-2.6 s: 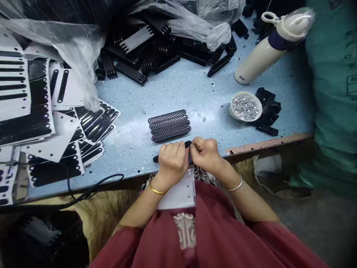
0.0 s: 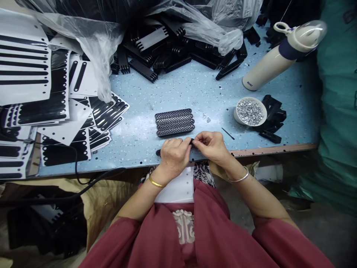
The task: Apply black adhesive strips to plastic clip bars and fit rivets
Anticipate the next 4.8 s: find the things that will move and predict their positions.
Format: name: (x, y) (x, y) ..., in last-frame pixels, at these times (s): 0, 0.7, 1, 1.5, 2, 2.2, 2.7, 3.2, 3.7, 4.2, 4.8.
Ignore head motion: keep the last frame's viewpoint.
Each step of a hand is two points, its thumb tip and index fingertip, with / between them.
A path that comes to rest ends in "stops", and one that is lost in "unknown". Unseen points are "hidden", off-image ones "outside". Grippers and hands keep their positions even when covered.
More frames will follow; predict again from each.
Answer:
white backing sheet: (177, 188) (177, 188) (177, 188) (177, 188) (177, 188) (177, 188) (177, 188) (174, 186) (177, 198) (183, 233) (160, 226)
black adhesive strip: hidden hidden hidden hidden hidden hidden hidden hidden (175, 176) (177, 200) (171, 198)
left hand: (190, 145)/(190, 140) (182, 147)/(184, 154) (182, 148)/(184, 155) (182, 148)/(184, 154) (182, 149)/(184, 155) (183, 148)/(185, 152) (168, 153)/(171, 147) (163, 185)/(157, 186) (166, 182)/(162, 174) (173, 213)/(168, 203) (155, 218)/(161, 200)
right hand: (190, 142)/(194, 144) (189, 143)/(195, 146) (190, 142)/(195, 145) (193, 142)/(196, 145) (194, 138)/(200, 141) (191, 141)/(195, 141) (192, 139)/(194, 148) (195, 182)/(195, 175) (195, 209)/(188, 207) (186, 202)/(179, 198) (163, 203)/(162, 189)

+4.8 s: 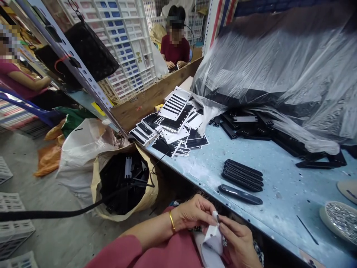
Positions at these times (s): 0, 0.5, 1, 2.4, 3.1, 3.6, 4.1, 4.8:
white backing sheet: (212, 242) (209, 238) (221, 241) (223, 238) stops
black adhesive strip: (226, 231) (221, 226) (287, 252) (234, 212) (196, 185) (199, 172) (191, 173) (186, 127)
long full sheet of black strips: hidden hidden hidden (193, 140) (195, 157) (199, 149) (198, 149) (200, 159)
left hand: (219, 227)/(216, 223) (210, 228)/(212, 224) (215, 223)/(212, 221) (199, 169)/(201, 168) (189, 201)/(194, 194) (182, 181)/(183, 174) (177, 173)/(176, 179) (184, 180)/(183, 187)
right hand: (217, 227)/(215, 217) (218, 230)/(217, 227) (284, 240)/(276, 228) (237, 212)/(236, 207) (194, 187)/(197, 186) (201, 175)/(202, 173) (194, 176)/(194, 173) (181, 121)/(183, 121)

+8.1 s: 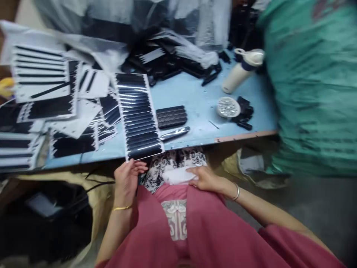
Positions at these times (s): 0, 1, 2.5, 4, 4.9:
white backing sheet: (180, 176) (253, 160) hidden hidden hidden
long full sheet of black strips: (138, 115) (140, 108) (134, 119) (129, 117) (134, 113)
black adhesive strip: hidden hidden hidden (146, 136) (186, 148)
left hand: (137, 159)/(139, 164) (139, 157)/(136, 159) (143, 166)/(145, 167) (132, 160)/(131, 160) (181, 143)/(177, 147)
right hand: (191, 183)/(184, 171) (248, 164)/(252, 164) (150, 164)/(146, 162) (151, 126)/(151, 132) (186, 151)/(182, 145)

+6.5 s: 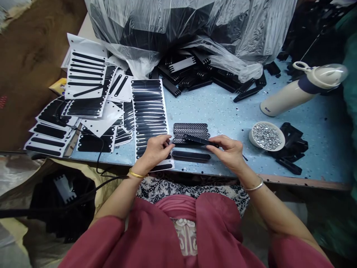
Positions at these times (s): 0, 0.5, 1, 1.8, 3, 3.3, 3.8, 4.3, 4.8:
black adhesive strip: (201, 141) (196, 146) stops
left hand: (173, 144)/(174, 139) (177, 148)/(178, 142) (176, 147)/(179, 144) (176, 147)/(179, 145) (176, 147)/(180, 146) (174, 146)/(180, 142) (173, 147)/(176, 142) (177, 147)/(181, 143) (179, 144)/(180, 147)
right hand: (208, 144)/(209, 142) (207, 149)/(206, 147) (202, 149)/(201, 146) stops

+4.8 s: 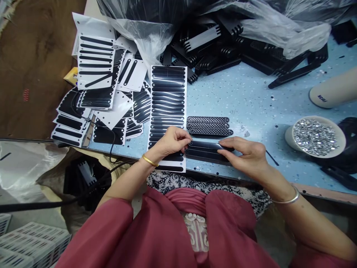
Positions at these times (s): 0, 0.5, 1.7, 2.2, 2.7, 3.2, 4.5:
black adhesive strip: (210, 145) (210, 145) (210, 146) (210, 146) (210, 146) (210, 146) (218, 150)
black plastic clip bar: (208, 150) (208, 150) (208, 150) (208, 150) (208, 150) (208, 150) (218, 152)
left hand: (192, 141)/(193, 144) (190, 139)/(193, 141) (191, 142)/(193, 145) (193, 141)/(193, 144) (194, 141)/(193, 144) (195, 141)/(193, 144) (206, 163)/(221, 154)

